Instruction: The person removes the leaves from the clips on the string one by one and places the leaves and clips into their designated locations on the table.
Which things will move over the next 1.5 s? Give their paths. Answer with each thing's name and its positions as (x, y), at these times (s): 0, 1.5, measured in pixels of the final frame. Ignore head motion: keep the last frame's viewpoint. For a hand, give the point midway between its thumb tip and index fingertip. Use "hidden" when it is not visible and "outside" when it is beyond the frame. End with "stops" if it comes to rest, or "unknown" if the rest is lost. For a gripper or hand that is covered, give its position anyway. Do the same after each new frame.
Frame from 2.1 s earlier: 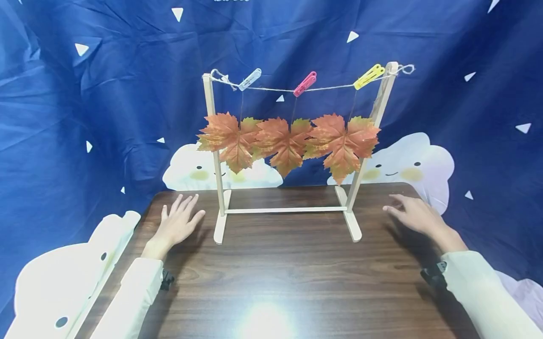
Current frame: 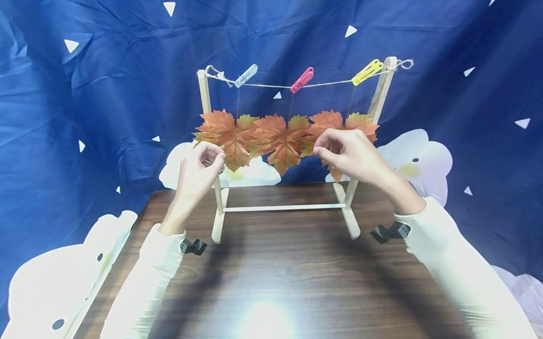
left hand: (229, 155) (238, 95)
right hand: (323, 151) (263, 60)

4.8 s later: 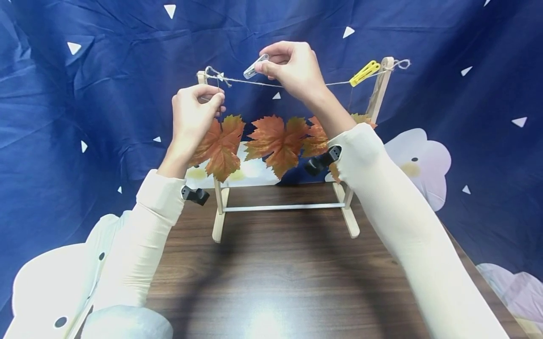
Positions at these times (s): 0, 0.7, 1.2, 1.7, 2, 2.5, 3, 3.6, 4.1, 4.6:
orange maple leaf: (220, 146) (218, 153) (229, 161) (242, 168) (252, 172) (261, 181) (271, 193) (280, 200) (286, 210) (287, 216)
light blue clothespin: (255, 68) (257, 82) (266, 95) (283, 107) (294, 119) (306, 136) (316, 149) (331, 159) (339, 164) (347, 169)
left hand: (229, 94) (225, 102) (232, 110) (235, 120) (238, 129) (245, 139) (251, 153) (255, 169) (259, 181) (257, 191)
right hand: (264, 61) (265, 76) (273, 93) (288, 105) (299, 120) (311, 137) (321, 149) (336, 161) (342, 164) (349, 172)

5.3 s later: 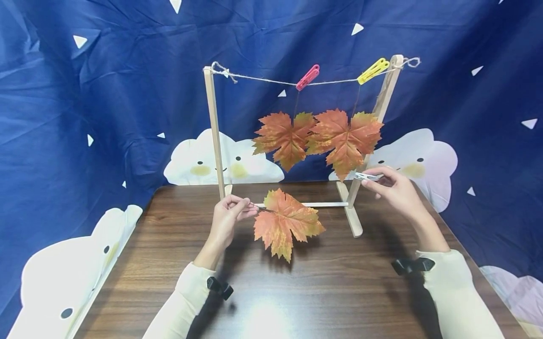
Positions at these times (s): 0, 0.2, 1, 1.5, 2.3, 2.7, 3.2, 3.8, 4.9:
orange maple leaf: (286, 222) (287, 223) (290, 233) (288, 240) stops
light blue clothespin: (367, 177) (370, 180) (376, 192) (375, 198) (372, 202) stops
left hand: (254, 201) (254, 205) (257, 219) (256, 227) (258, 242) (257, 243) (258, 242) (259, 241) (245, 206)
right hand: (370, 178) (375, 181) (380, 193) (377, 199) (377, 203) (376, 203) (376, 203) (376, 202) (383, 179)

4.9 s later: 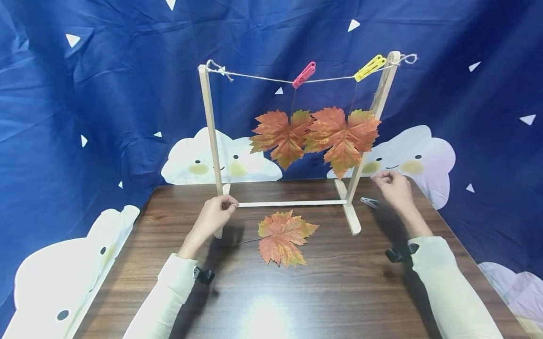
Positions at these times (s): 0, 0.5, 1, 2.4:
left hand: (243, 205) (249, 192) (259, 172) (290, 109)
right hand: (381, 177) (382, 160) (365, 150) (333, 97)

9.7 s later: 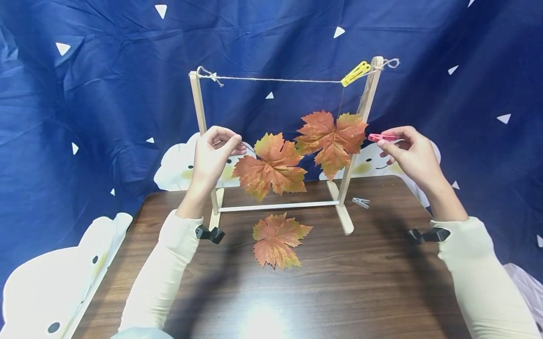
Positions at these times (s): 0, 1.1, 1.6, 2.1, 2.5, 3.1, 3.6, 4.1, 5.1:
orange maple leaf: (271, 167) (271, 185) (275, 194) (278, 206) (278, 211) (277, 216) (278, 224) (279, 231) (280, 234)
pink clothespin: (383, 137) (378, 162) (374, 175) (370, 185) (367, 191) (362, 201) (358, 205) stops
left hand: (245, 138) (238, 164) (241, 178) (243, 191) (245, 202) (245, 212) (246, 219) (246, 226) (251, 237)
right hand: (386, 140) (384, 163) (378, 176) (375, 186) (371, 192) (366, 203) (364, 206) stops

